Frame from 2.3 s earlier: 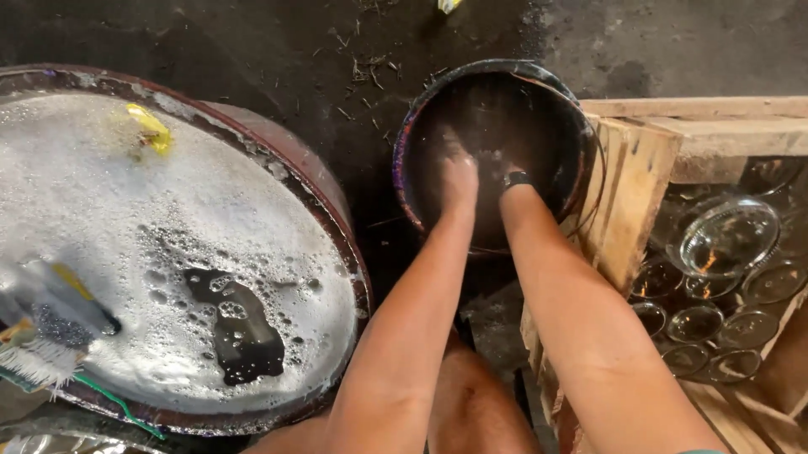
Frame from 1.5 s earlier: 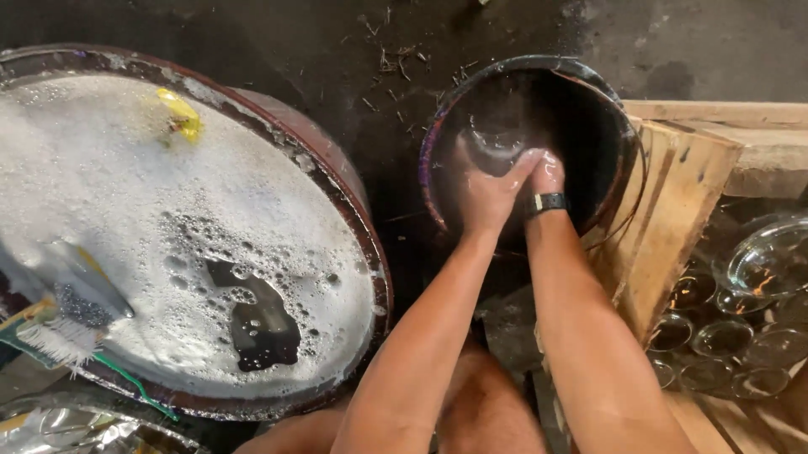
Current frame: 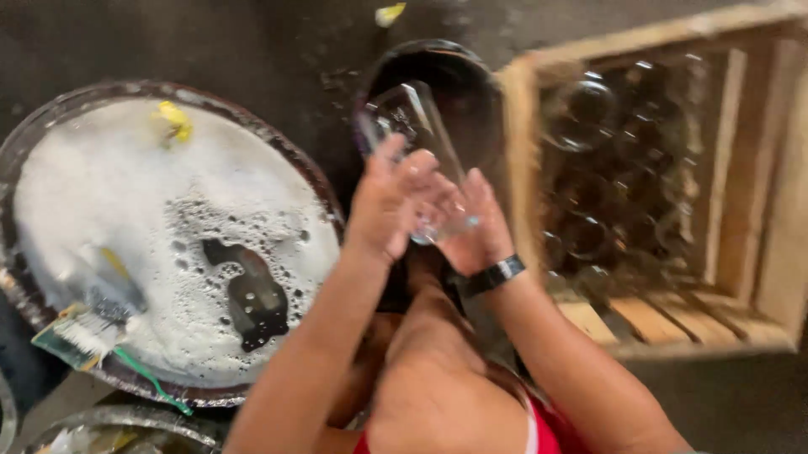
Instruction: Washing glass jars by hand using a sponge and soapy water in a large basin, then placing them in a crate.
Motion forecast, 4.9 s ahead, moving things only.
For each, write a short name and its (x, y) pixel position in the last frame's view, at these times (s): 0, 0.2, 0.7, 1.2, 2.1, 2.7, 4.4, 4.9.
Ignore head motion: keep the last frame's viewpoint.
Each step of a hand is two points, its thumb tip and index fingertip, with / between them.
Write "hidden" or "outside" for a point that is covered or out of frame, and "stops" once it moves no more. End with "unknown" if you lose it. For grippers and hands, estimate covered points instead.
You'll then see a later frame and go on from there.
clear glass jar: (417, 158) (445, 166) (513, 244) (483, 214) (698, 172) (636, 117) hidden hidden
left hand: (425, 168)/(403, 140) (470, 182)/(412, 142) (508, 287)/(476, 236) (350, 325)/(342, 259) (421, 299)/(411, 230) (455, 275)/(447, 213) (454, 243)/(444, 191) (97, 370)/(103, 316)
right hand: (475, 163)/(439, 177) (492, 218)/(469, 200) (528, 308)/(595, 237) (490, 256)/(535, 178) (690, 204)/(757, 150) (603, 142)/(654, 74) unknown

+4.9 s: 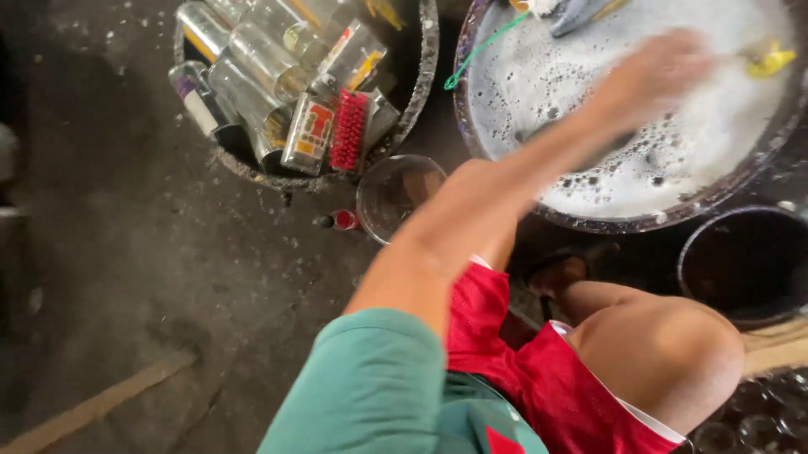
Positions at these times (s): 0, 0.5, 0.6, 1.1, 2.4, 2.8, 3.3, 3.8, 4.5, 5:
glass jar with yellow label: (587, 13) (587, 13) (587, 13) (587, 13) (587, 13) (587, 13) (587, 13) (589, 7) (624, 48) (653, 94)
white bottle brush with green handle: (537, 8) (537, 8) (537, 8) (537, 8) outside outside stops
left hand: (708, 65)/(705, 52) (530, 70)/(517, 69) (559, 55)/(543, 54) (577, 40)/(570, 8) outside outside outside (580, 40)/outside (614, 75)/(597, 26) (678, 119)/(621, 98)

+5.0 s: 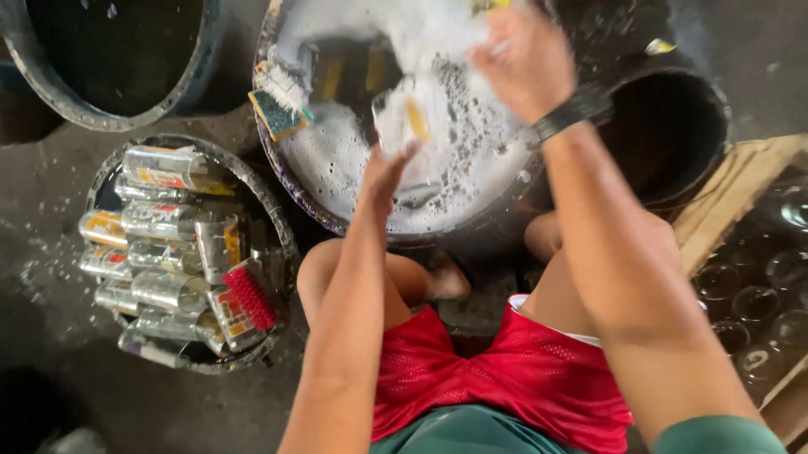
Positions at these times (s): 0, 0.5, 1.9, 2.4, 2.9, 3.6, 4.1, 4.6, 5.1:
glass jar with yellow label: (401, 124) (431, 174) (444, 160) (448, 123) (463, 49) (487, 48) (493, 57) (474, 46) (465, 107)
steel wool scrubber: (288, 63) (288, 63) (288, 63) (288, 63) (285, 62) (280, 60) (267, 34) (255, 8) (421, 138)
left hand: (422, 141)/(397, 129) (448, 195)/(405, 178) (415, 147)/(454, 170) (357, 132)/(355, 131) (315, 81)/(305, 50) (297, 87)/(284, 61) (279, 43)/(255, 33) (255, 7)/(259, 2) (440, 153)/(435, 118)
right hand: (473, 49)/(486, 43) (458, 167)/(468, 164) (450, 142)/(445, 146) (469, 101)/(444, 121) (484, 48)/(450, 62) (503, 51)/(485, 55) (506, 56)/(482, 65) (486, 42)/(458, 63) (470, 92)/(463, 101)

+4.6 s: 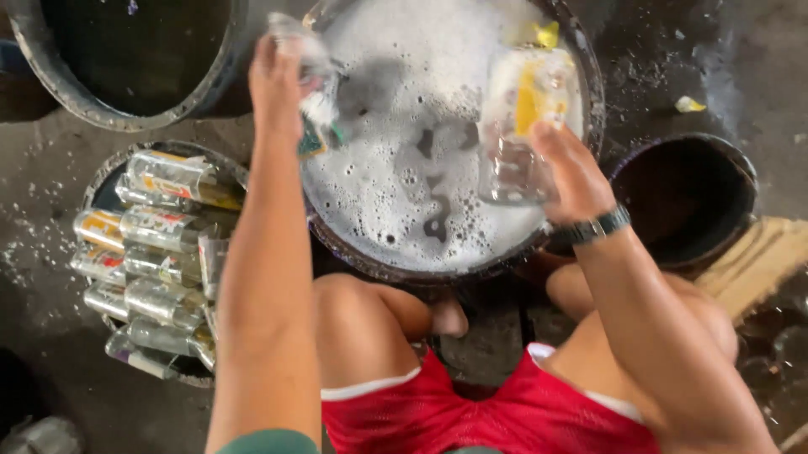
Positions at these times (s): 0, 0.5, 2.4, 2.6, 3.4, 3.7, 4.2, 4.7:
glass jar with yellow label: (528, 126) (508, 172) (495, 163) (518, 160) (506, 165) (503, 161) (501, 164) (517, 153)
steel wool scrubber: (293, 43) (455, 249) (394, 183) (419, 167) (414, 164) (444, 190) (437, 190) (450, 191)
left hand: (294, 43)/(297, 35) (480, 232)/(481, 200) (443, 177)/(433, 168) (438, 158)/(439, 137) (438, 149)/(432, 131) (480, 175)/(464, 157) (475, 180)/(454, 149) (487, 186)/(471, 150)
right hand: (541, 124)/(501, 128) (512, 163)/(500, 164) (535, 239)/(516, 179) (558, 229)/(543, 176) (546, 225)/(544, 170) (523, 162)/(490, 150) (516, 157)/(501, 151) (519, 150)/(526, 140)

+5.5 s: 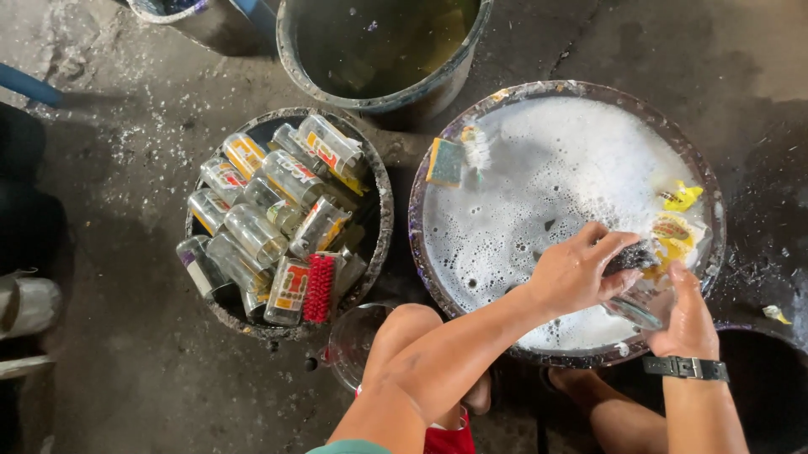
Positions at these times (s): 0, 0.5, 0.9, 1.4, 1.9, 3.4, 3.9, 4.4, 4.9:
glass jar with yellow label: (656, 269) (660, 270) (659, 266) (663, 268) (671, 279) (647, 252) (651, 251) (652, 254) (666, 252)
steel wool scrubber: (629, 259) (631, 258) (630, 257) (633, 260) (526, 237) (643, 252) (638, 242) (660, 220) (660, 251)
left hand: (634, 274)/(634, 239) (639, 275)/(640, 234) (638, 276)/(640, 233) (639, 273)/(643, 233) (540, 243)/(526, 231) (646, 256)/(655, 246) (642, 246)/(647, 243) (654, 230)/(655, 227) (656, 258)/(658, 251)
right hand: (674, 263)/(655, 257) (674, 259)/(645, 244) (674, 254)/(649, 253) (655, 304)/(667, 257) (688, 274)/(665, 274) (649, 258)/(655, 238) (647, 258)/(659, 232) (664, 254)/(662, 238) (690, 249)/(683, 239)

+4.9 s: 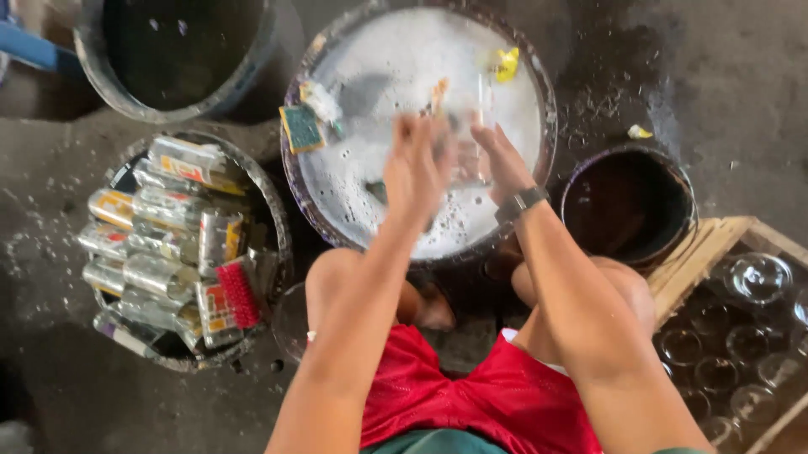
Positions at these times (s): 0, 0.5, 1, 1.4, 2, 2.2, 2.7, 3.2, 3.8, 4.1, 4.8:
glass jar with yellow label: (462, 130) (464, 127) (458, 134) (463, 136) (478, 129) (468, 134) (484, 130) (469, 136) (476, 132) (472, 130) (455, 153)
steel wool scrubber: (443, 131) (445, 147) (424, 118) (440, 137) (434, 114) (412, 100) (443, 147) (432, 99) (442, 132) (446, 135) (420, 115)
left hand: (445, 139)/(440, 133) (452, 149)/(447, 145) (434, 134)/(428, 129) (444, 145)/(437, 146) (447, 114)/(447, 111) (414, 102)/(422, 116) (451, 148)/(448, 131) (442, 111)/(428, 98) (449, 133)/(441, 127) (453, 132)/(449, 127) (439, 121)/(435, 118)
right hand: (464, 118)/(480, 112) (473, 120)/(483, 106) (467, 114)/(469, 112) (445, 128)/(459, 102) (468, 131)/(469, 110) (466, 135)/(469, 99) (484, 131)/(475, 121) (472, 129)/(469, 102) (468, 121)/(459, 99) (463, 127)/(460, 101) (441, 132)/(450, 107)

